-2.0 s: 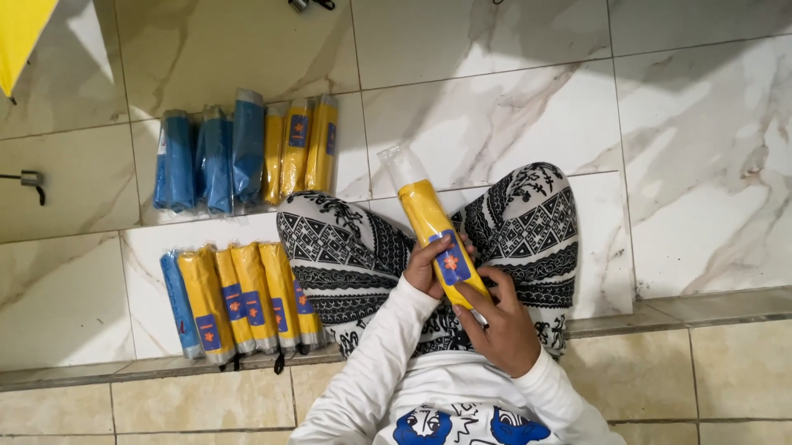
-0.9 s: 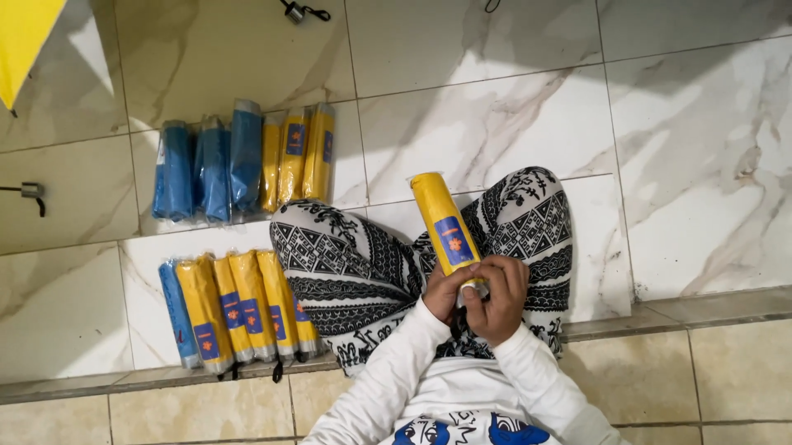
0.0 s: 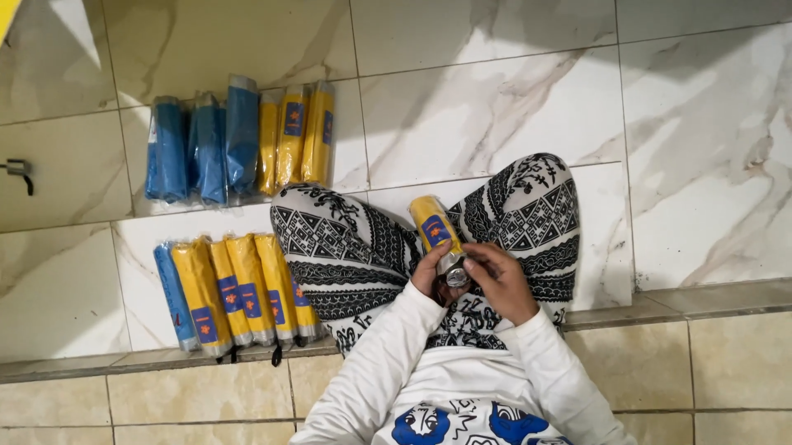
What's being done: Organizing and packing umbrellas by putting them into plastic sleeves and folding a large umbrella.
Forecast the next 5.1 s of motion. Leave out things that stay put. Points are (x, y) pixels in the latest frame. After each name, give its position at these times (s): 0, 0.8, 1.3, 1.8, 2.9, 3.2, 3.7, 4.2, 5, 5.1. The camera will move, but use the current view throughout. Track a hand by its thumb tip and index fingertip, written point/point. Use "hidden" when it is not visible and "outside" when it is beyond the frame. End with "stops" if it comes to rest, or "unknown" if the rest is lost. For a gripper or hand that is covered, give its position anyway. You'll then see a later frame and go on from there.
left hand: (450, 243)/(462, 250) (450, 242)/(462, 253) (449, 245)/(425, 242) (442, 274)/(446, 270) (450, 292)/(451, 278) (436, 271)/(445, 267) (433, 279)/(442, 270) (436, 282)/(442, 276) (433, 294)/(439, 284) (432, 290)/(438, 282)
right hand: (465, 264)/(460, 248) (468, 267)/(471, 249) (472, 265)/(474, 261) (466, 266)/(473, 259) (461, 281)/(467, 280) (465, 267)/(461, 269) (464, 274)/(455, 269) (455, 280)/(447, 277) (460, 294)/(447, 287) (463, 292)/(449, 289)

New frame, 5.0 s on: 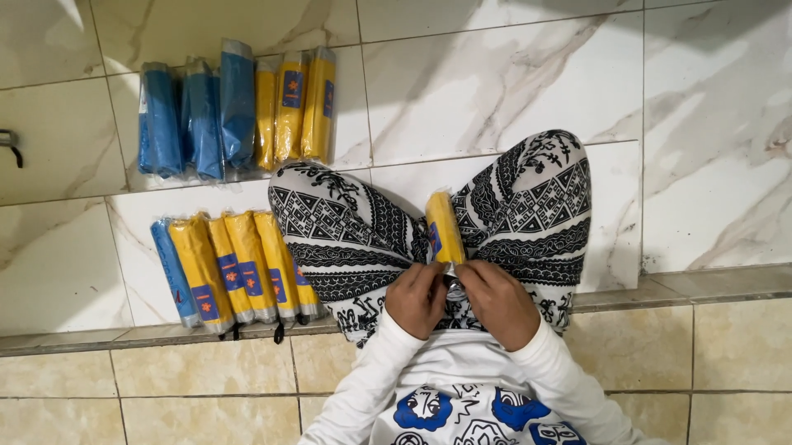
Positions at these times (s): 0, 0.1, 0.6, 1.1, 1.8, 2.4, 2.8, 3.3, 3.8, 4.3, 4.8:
folded yellow umbrella in clear plastic sleeve: (445, 230) (446, 231) (451, 228) (447, 227) (421, 232) (276, 257) (229, 280) (231, 273) (229, 284) stops
yellow umbrella with silver lining and chrome handle: (1, 138) (1, 138) (1, 138) (1, 138) (1, 138) (1, 138) (1, 138) (1, 138) (1, 138) (1, 138) outside
left hand: (438, 278)/(444, 268) (438, 274)/(443, 266) (467, 276)/(448, 247) (467, 280)/(449, 253) (446, 292)/(440, 263) (311, 358)/(293, 339) (252, 330)/(244, 338) (261, 318)/(253, 322) (204, 314)/(183, 318) outside outside
right hand: (466, 279)/(453, 271) (469, 277)/(455, 273) (482, 261)/(478, 248) (479, 263)/(471, 253) (457, 231)/(458, 216) (278, 243)/(285, 201) (221, 265)/(235, 218) (221, 265)/(243, 224) (250, 260)/(246, 236) (154, 281)/(129, 257) outside

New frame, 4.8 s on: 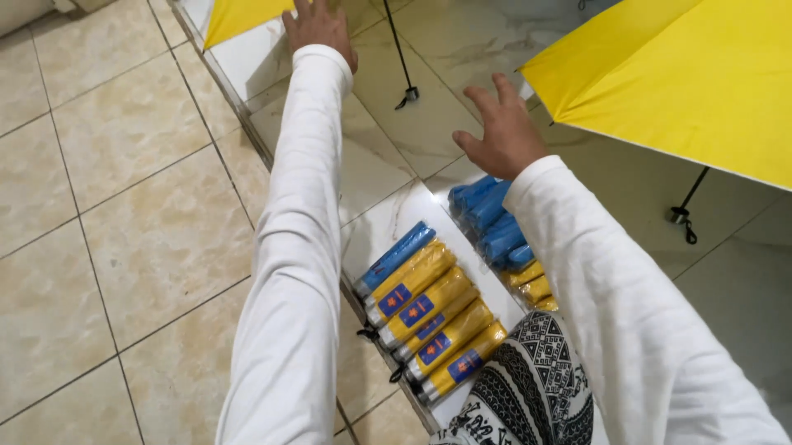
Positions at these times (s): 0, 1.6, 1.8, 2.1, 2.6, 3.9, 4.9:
yellow umbrella with silver lining and chrome handle: (359, 12) (353, 19) (360, 69) (438, 150) (700, 345) outside outside
right hand: (456, 135)/(468, 90) (379, 137)/(377, 142) (458, 19)/(465, 67) unknown

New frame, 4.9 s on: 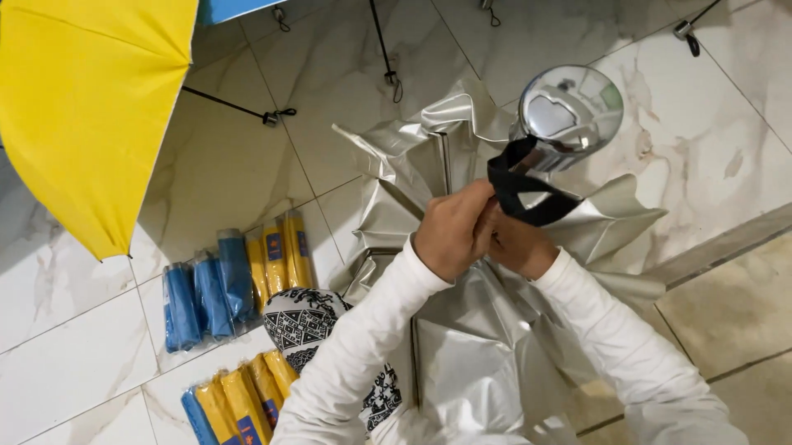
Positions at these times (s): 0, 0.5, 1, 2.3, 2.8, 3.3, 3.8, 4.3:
yellow umbrella with silver lining and chrome handle: (476, 247) (473, 231) (467, 222) (461, 227) (461, 228) (461, 220) stops
left hand: (499, 198)/(509, 186) (485, 220)/(486, 208) (494, 203)/(504, 182) (455, 233)/(450, 201) (457, 247)/(455, 217) (403, 290)/(397, 280) (423, 270)/(412, 248) (409, 255)/(413, 248)
right hand: (477, 228)/(480, 227) (460, 228)/(456, 216) (453, 217)/(454, 210) (453, 208)/(455, 226) (455, 210)/(460, 225) (462, 212)/(460, 212) (459, 209)/(456, 210) (469, 204)/(465, 210)

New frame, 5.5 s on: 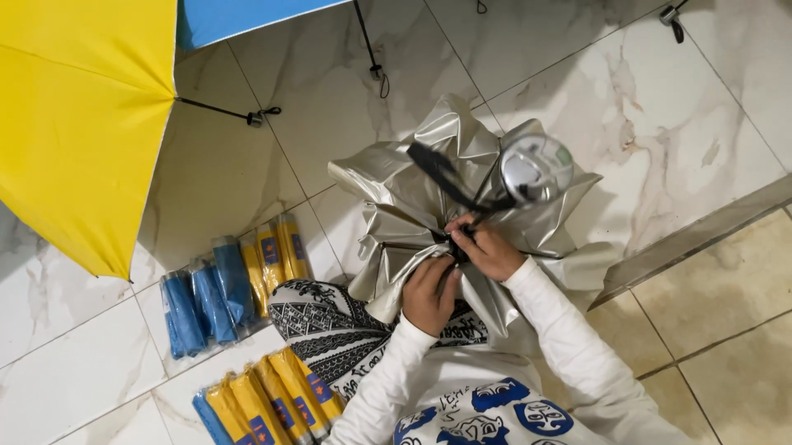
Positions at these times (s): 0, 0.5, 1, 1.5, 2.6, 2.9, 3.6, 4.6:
left hand: (456, 270)/(452, 259) (476, 272)/(471, 244) (428, 273)/(423, 258) (417, 267)/(401, 251) (461, 290)/(457, 251) (455, 273)/(449, 248) (448, 289)/(452, 241) (459, 307)/(444, 292)
right hand: (454, 234)/(450, 231) (465, 249)/(466, 223) (467, 236)/(466, 227) (459, 242)/(457, 238) (464, 239)/(461, 221) (462, 244)/(458, 225) (455, 244)/(453, 237) (464, 229)/(467, 215)

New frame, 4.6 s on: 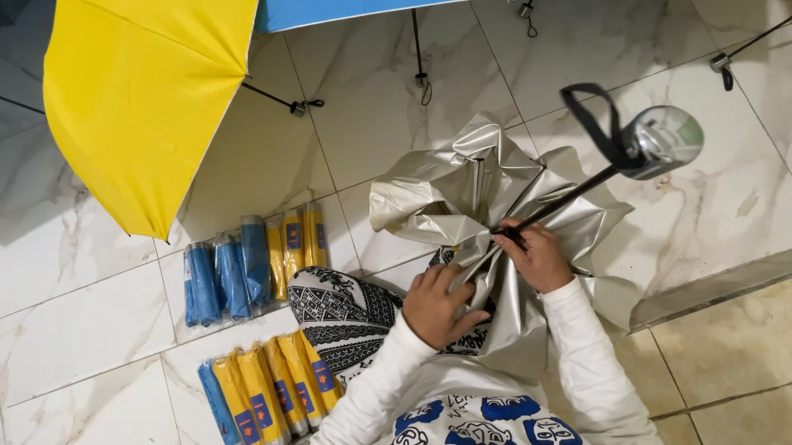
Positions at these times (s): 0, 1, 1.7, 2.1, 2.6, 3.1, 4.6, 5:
yellow umbrella with silver lining and chrome handle: (495, 225) (499, 232) (495, 235) (489, 236) (487, 238) (486, 239) (496, 234) (494, 234)
left hand: (482, 312)/(469, 295) (472, 320)/(475, 317) (523, 319)/(512, 277) (434, 258)/(431, 245) (415, 250)/(409, 244) (403, 225)/(403, 212) (463, 296)/(484, 240) (469, 296)/(485, 249)
right hand: (496, 237)/(501, 224) (493, 236)/(495, 223) (493, 248)/(490, 234) (495, 250)/(493, 235) (495, 250)/(492, 237) (497, 251)/(490, 240) (489, 247)/(486, 233) (490, 245)/(486, 233)

